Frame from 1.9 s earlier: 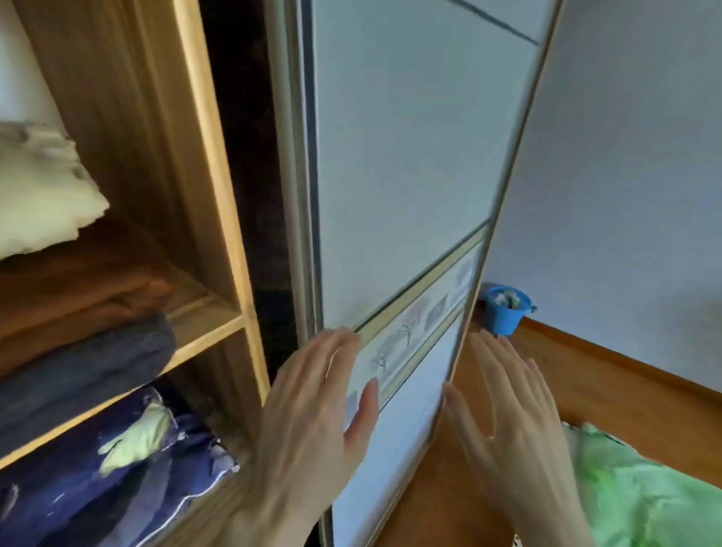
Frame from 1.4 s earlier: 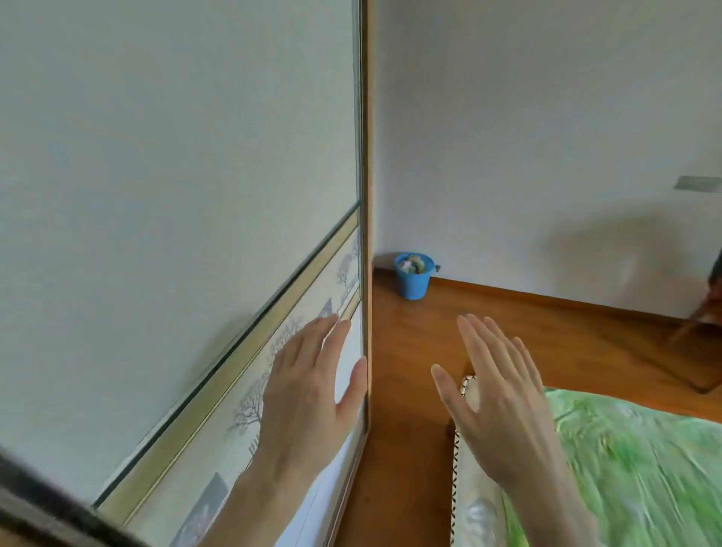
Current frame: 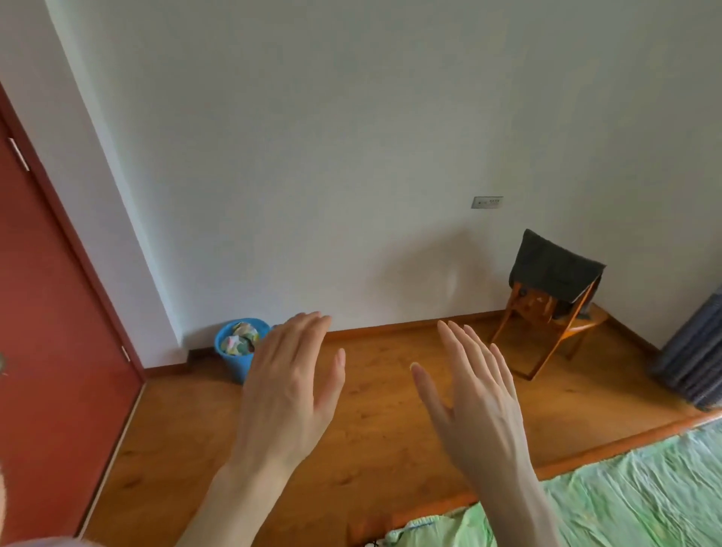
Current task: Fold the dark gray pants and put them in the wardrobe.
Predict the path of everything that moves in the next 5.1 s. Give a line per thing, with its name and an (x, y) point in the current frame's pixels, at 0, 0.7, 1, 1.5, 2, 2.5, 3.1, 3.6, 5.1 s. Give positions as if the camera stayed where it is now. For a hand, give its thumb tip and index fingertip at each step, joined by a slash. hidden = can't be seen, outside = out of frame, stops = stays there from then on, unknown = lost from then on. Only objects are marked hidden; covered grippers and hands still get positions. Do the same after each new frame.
dark gray pants: (554, 268) (554, 268) (554, 268) (554, 268) (554, 268) (554, 268) (554, 268) (549, 268) (590, 198)
left hand: (338, 352)/(327, 319) (398, 253)/(395, 244) (438, 230)/(437, 225) (470, 220)/(473, 214) (504, 205)/(505, 206) (534, 216)/(533, 220) (541, 238)/(535, 242) (521, 257)/(517, 254) (566, 186)/(567, 184)
right hand: (415, 365)/(439, 325) (443, 268)/(465, 262) (481, 248)/(503, 247) (503, 229)/(526, 230) (530, 216)/(549, 214) (557, 223)/(574, 226) (579, 257)/(590, 267) (566, 285)/(577, 288) (635, 198)/(642, 196)

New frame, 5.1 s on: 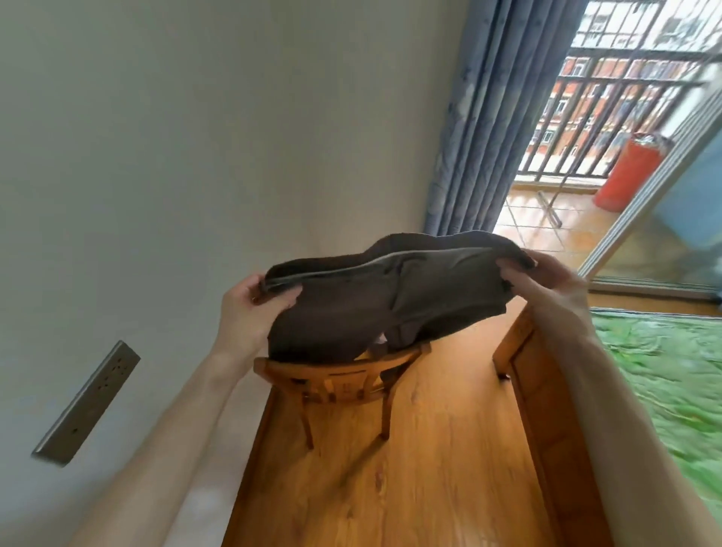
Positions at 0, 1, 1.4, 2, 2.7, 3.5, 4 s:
dark gray pants: (389, 299) outside outside outside outside outside outside
left hand: (296, 289)/(292, 277) outside outside outside outside outside outside
right hand: (508, 270)/(509, 255) outside outside unknown

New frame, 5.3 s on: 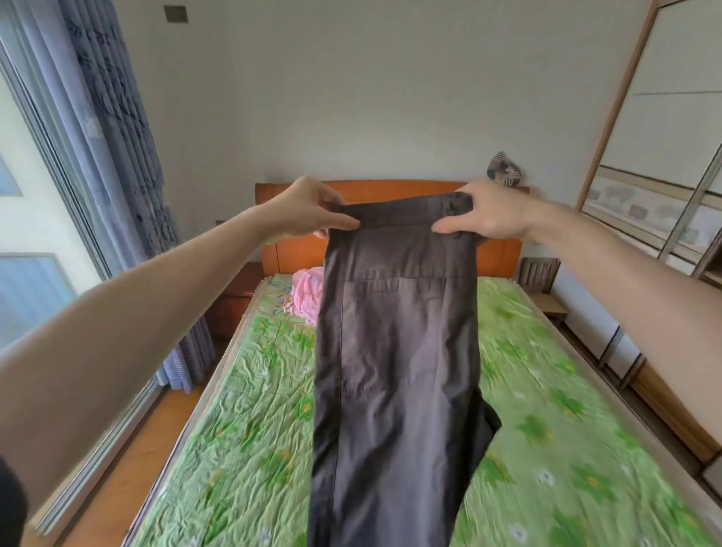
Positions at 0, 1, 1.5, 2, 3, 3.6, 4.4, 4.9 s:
dark gray pants: (397, 372) (403, 435) outside outside (406, 534) (397, 484) (394, 472) (395, 464)
left hand: (355, 225)/(348, 224) (360, 474)/(372, 467) outside outside outside (386, 457)/(381, 437) (377, 447)/(368, 444) (382, 394)/(383, 395)
right hand: (435, 231)/(440, 230) (454, 506)/(435, 488) outside outside outside (397, 452)/(402, 433) (377, 421)/(383, 408) (396, 400)/(395, 392)

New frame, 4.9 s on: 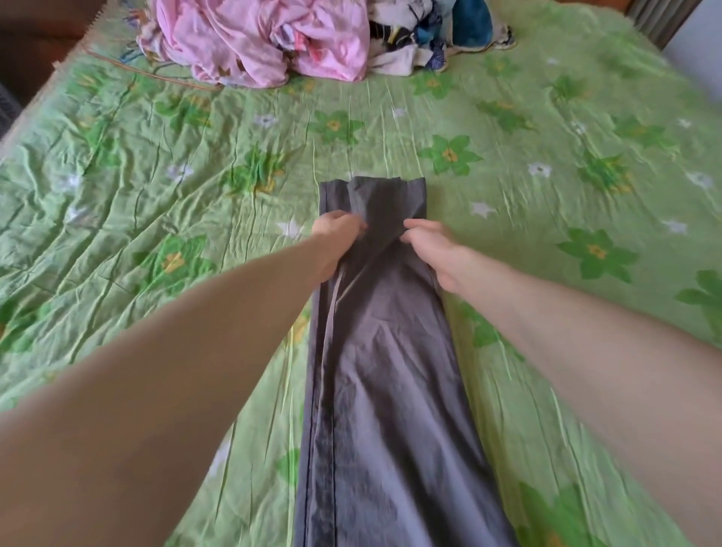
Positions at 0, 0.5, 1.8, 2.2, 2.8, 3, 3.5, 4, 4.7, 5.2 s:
dark gray pants: (393, 383) (385, 382) outside outside outside outside outside outside outside outside
left hand: (365, 228)/(368, 230) (316, 225)/(324, 198) outside outside outside outside outside outside outside outside
right hand: (399, 240)/(397, 222) (401, 225)/(399, 203) outside outside outside outside outside outside outside outside

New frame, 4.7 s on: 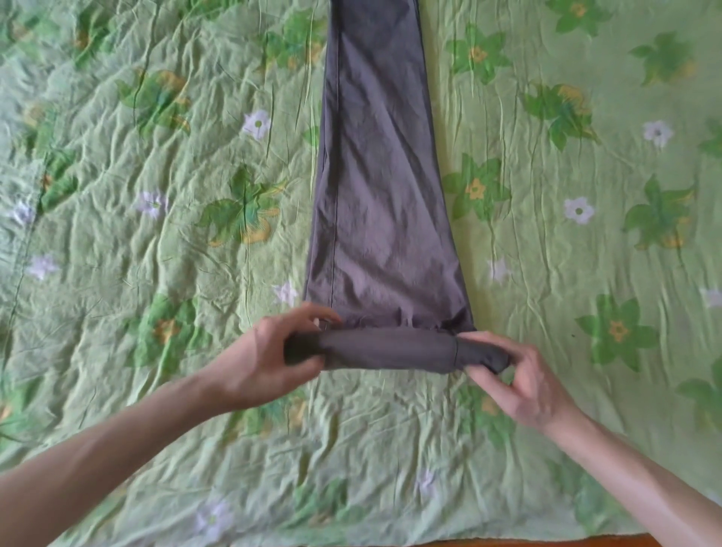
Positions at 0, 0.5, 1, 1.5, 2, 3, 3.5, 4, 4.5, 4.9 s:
dark gray pants: (386, 231) (383, 223) (380, 222) (382, 220) (373, 231) (369, 203) (368, 202) (370, 204) (370, 243) (368, 238)
left hand: (325, 355)/(340, 324) (313, 265)/(305, 285) (308, 275)/(301, 270) (336, 334)/(348, 272) (338, 335)/(349, 313) (286, 207)/(283, 222) (350, 284)/(335, 226) (331, 292)/(334, 239) (324, 283)/(301, 268) (303, 245)/(299, 248)
right hand: (466, 364)/(451, 350) (466, 265)/(466, 294) (422, 300)/(435, 257) (422, 332)/(426, 265) (443, 347)/(428, 300) (434, 197)/(461, 187) (385, 289)/(411, 222) (409, 299)/(412, 235) (441, 295)/(463, 254) (435, 235)/(449, 225)

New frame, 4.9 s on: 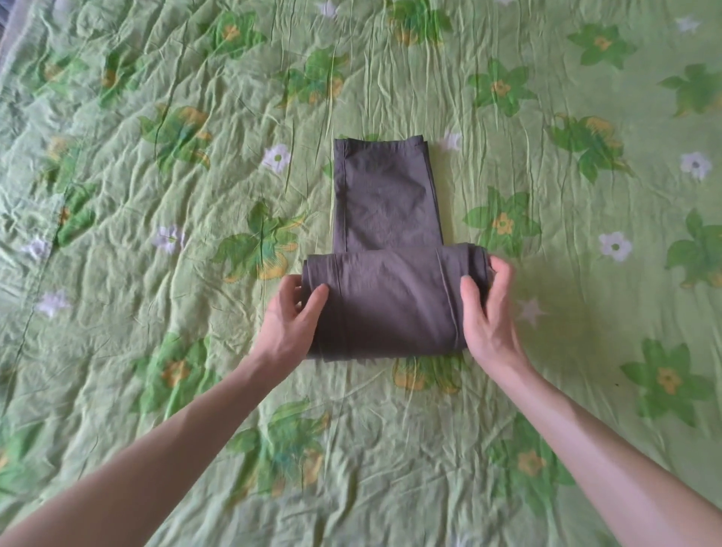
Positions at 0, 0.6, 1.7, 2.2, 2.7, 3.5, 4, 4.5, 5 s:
dark gray pants: (391, 276) (388, 273) (393, 290) (385, 266) (378, 262) (402, 258) outside hidden hidden
left hand: (322, 284)/(317, 285) (359, 357)/(363, 295) (319, 287)/(309, 268) (317, 239)/(286, 220) (347, 252)/(300, 240) (368, 247)/(365, 241) outside/(530, 75) unknown
right hand: (464, 275)/(476, 262) (424, 346)/(425, 283) (461, 290)/(483, 256) (446, 242)/(491, 216) (420, 256)/(461, 220) (468, 223)/(460, 223) unknown

